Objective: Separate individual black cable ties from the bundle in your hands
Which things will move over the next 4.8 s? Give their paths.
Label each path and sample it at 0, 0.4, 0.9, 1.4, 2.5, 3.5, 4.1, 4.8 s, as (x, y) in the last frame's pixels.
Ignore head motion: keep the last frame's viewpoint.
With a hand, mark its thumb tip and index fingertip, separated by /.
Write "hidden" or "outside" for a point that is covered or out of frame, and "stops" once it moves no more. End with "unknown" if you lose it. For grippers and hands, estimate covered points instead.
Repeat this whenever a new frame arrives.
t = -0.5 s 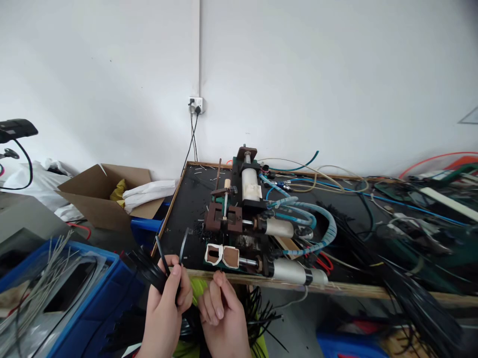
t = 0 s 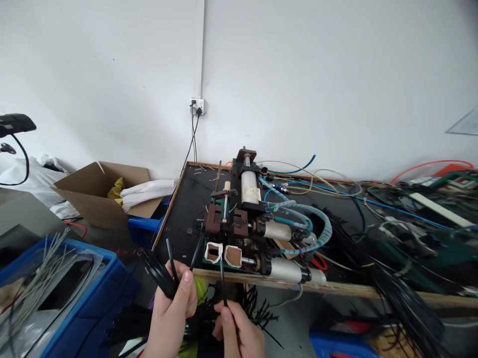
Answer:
bundle of black cable ties: (164, 279) (187, 294) (181, 285) (165, 274) (160, 271) (190, 290) (169, 277) (165, 261)
single black cable tie: (196, 255) (226, 278) (219, 295) (202, 294) (222, 264) hidden hidden hidden
single black cable tie: hidden hidden hidden hidden hidden (226, 283) (208, 285) (225, 264)
left hand: (187, 267)/(188, 275) (211, 294)/(211, 299) (212, 281)/(212, 272) (200, 267)/(190, 276) (177, 259)/(185, 259) (216, 299)/(218, 297) (203, 268)/(204, 266) (178, 255)/(183, 259)

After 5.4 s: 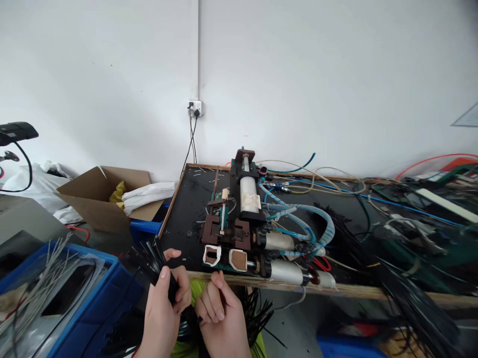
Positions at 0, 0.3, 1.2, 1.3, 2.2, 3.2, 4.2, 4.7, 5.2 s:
bundle of black cable ties: (158, 270) (158, 271) (172, 290) (176, 298) (154, 280) (152, 274) (154, 286) (180, 295) (177, 285)
single black cable tie: hidden hidden (202, 271) (212, 279) (200, 292) (221, 274) (218, 282) hidden hidden
left hand: (168, 262)/(177, 256) (174, 261)/(176, 278) (197, 285)/(195, 295) (205, 293)/(202, 302) (192, 267)/(190, 265) (166, 266)/(173, 265) (181, 270)/(180, 282) (207, 292)/(208, 298) (208, 278)/(209, 272)

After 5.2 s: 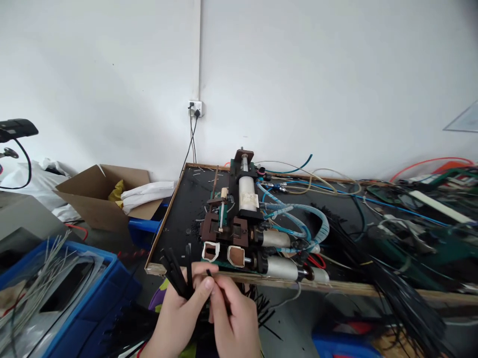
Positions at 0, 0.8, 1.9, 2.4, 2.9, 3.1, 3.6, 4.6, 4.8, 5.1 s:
bundle of black cable ties: (177, 278) (161, 262) (163, 275) (174, 290) (182, 281) (169, 274) (160, 264) (151, 266) (153, 271) (162, 277)
single black cable tie: (211, 281) (222, 261) hidden hidden hidden hidden hidden hidden hidden hidden
single black cable tie: hidden hidden (198, 261) (239, 285) (219, 277) (207, 283) (221, 261) (218, 261) (219, 264) (222, 279)
left hand: (207, 272)/(208, 267) (169, 254)/(175, 250) (189, 271)/(189, 277) (203, 279)/(213, 278) (207, 272)/(213, 268) (204, 266)/(208, 266) (166, 254)/(173, 246) (172, 255)/(173, 263) (177, 260)/(178, 267) (185, 267)/(185, 274)
right hand: (216, 280)/(206, 284) (221, 266)/(218, 277) unknown

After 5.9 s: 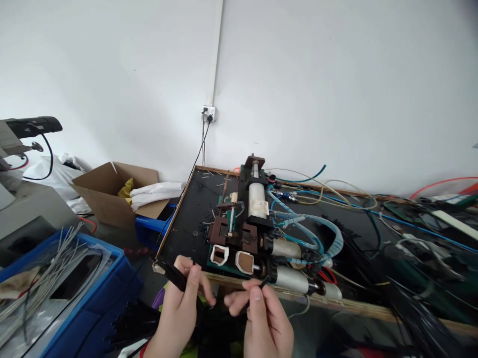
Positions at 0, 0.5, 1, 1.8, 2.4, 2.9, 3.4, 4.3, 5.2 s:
bundle of black cable ties: (175, 276) (176, 265) (167, 264) (167, 266) (170, 269) (176, 275) (210, 303) (175, 265) (174, 269)
single black cable tie: (260, 286) (225, 281) (228, 271) (227, 271) (227, 270) (229, 291) hidden hidden hidden
single black cable tie: hidden hidden hidden hidden hidden (204, 260) (240, 299) (233, 277) (228, 267)
left hand: (198, 266)/(203, 282) (198, 255)/(197, 249) (188, 255)/(192, 260) (188, 257)/(196, 260) (194, 260)/(191, 272) (198, 267)/(198, 278) (228, 303)/(228, 315) (188, 260)/(190, 249) (185, 263)/(188, 270)
right hand: (252, 284)/(237, 286) (230, 288)/(217, 312) (228, 274)/(222, 286) (227, 273)/(223, 291) (232, 273)/(221, 287) (236, 311)/(226, 321) (239, 305)/(230, 297) (235, 277)/(227, 294) (227, 267)/(225, 286)

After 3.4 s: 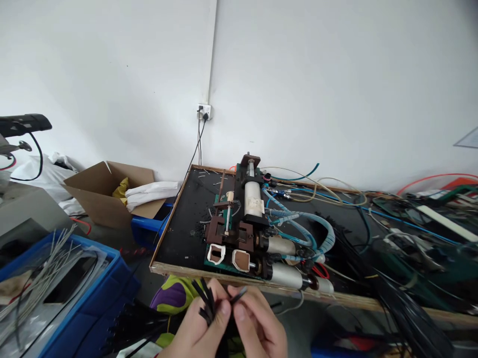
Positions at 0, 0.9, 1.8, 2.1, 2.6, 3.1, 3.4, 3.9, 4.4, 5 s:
bundle of black cable ties: (207, 302) (172, 266) (171, 269) (168, 275) (167, 278) (184, 307) (184, 298) (171, 270) (184, 262) (168, 259)
single black cable tie: (237, 297) (230, 276) (225, 266) (224, 264) (224, 274) hidden hidden hidden hidden hidden
single black cable tie: hidden hidden hidden hidden hidden (217, 287) (236, 284) (207, 281) (226, 273) (224, 271)
left hand: (225, 302)/(225, 314) (185, 261)/(187, 250) (182, 264)/(185, 271) (187, 266)/(185, 275) (191, 269)/(193, 275) (211, 296)/(207, 308) (212, 283)/(211, 296) (203, 259)/(202, 267) (184, 249)/(196, 243) (181, 246)/(193, 240)
right hand: (236, 304)/(227, 296) (232, 276)/(224, 293) (224, 266)/(222, 285) (223, 268)/(220, 284) (224, 281)/(212, 296) unknown

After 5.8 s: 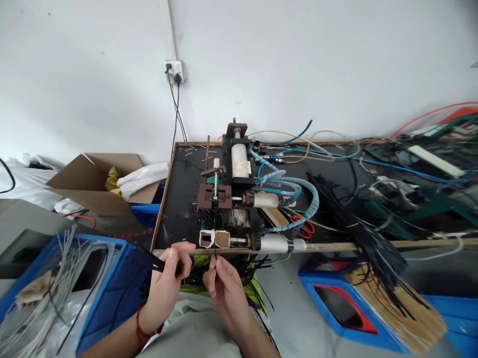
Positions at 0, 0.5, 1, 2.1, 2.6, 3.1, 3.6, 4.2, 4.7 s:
bundle of black cable ties: (158, 264) (172, 268) (184, 280) (163, 249) (160, 244) (162, 242) (172, 257) (183, 269) (170, 261)
single black cable tie: hidden (195, 252) (235, 261) (219, 258) (216, 247) (215, 247) (217, 252) hidden hidden
single black cable tie: hidden hidden hidden hidden hidden hidden (188, 240) (209, 256) (230, 259)
left hand: (174, 247)/(190, 248) (193, 261)/(213, 285) (207, 268)/(219, 281) (182, 242)/(188, 231) (166, 238)/(175, 237) (165, 240)/(174, 239) (185, 251)/(182, 254) (202, 264)/(199, 273) (187, 249)/(192, 258)
right hand: (219, 256)/(211, 267) (255, 300)/(255, 315) (233, 263)/(221, 271) (222, 266)/(214, 278) (220, 252)/(214, 262) (217, 252)/(211, 263) (218, 258)/(211, 268) (254, 281)/(252, 295) (228, 261)/(218, 268)

